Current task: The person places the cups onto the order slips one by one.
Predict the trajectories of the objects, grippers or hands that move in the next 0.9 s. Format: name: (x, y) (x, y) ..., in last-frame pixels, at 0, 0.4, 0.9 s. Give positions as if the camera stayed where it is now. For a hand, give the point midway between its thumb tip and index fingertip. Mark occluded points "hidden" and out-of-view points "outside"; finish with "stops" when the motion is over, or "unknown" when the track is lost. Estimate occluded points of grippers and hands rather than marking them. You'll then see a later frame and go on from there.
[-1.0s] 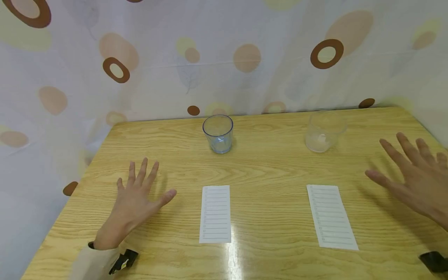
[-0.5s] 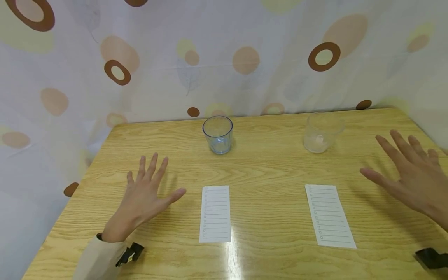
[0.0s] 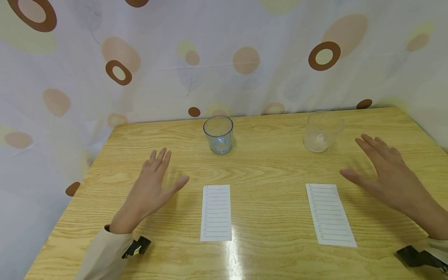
left hand: (186, 163) (192, 148) (198, 139)
right hand: (351, 155) (313, 169) (284, 183)

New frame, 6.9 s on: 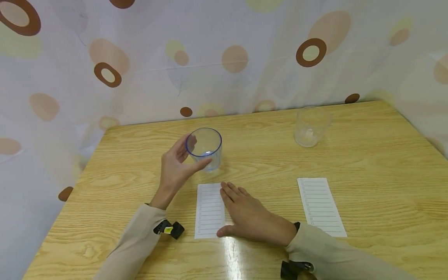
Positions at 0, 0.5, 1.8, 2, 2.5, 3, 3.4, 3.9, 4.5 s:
blue transparent plastic cup: hidden (200, 159) (202, 192) (203, 196) (205, 198) stops

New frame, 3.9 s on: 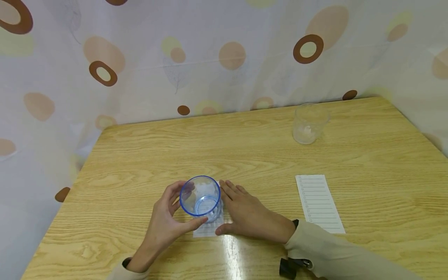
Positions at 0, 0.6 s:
left hand: (203, 197) (199, 189)

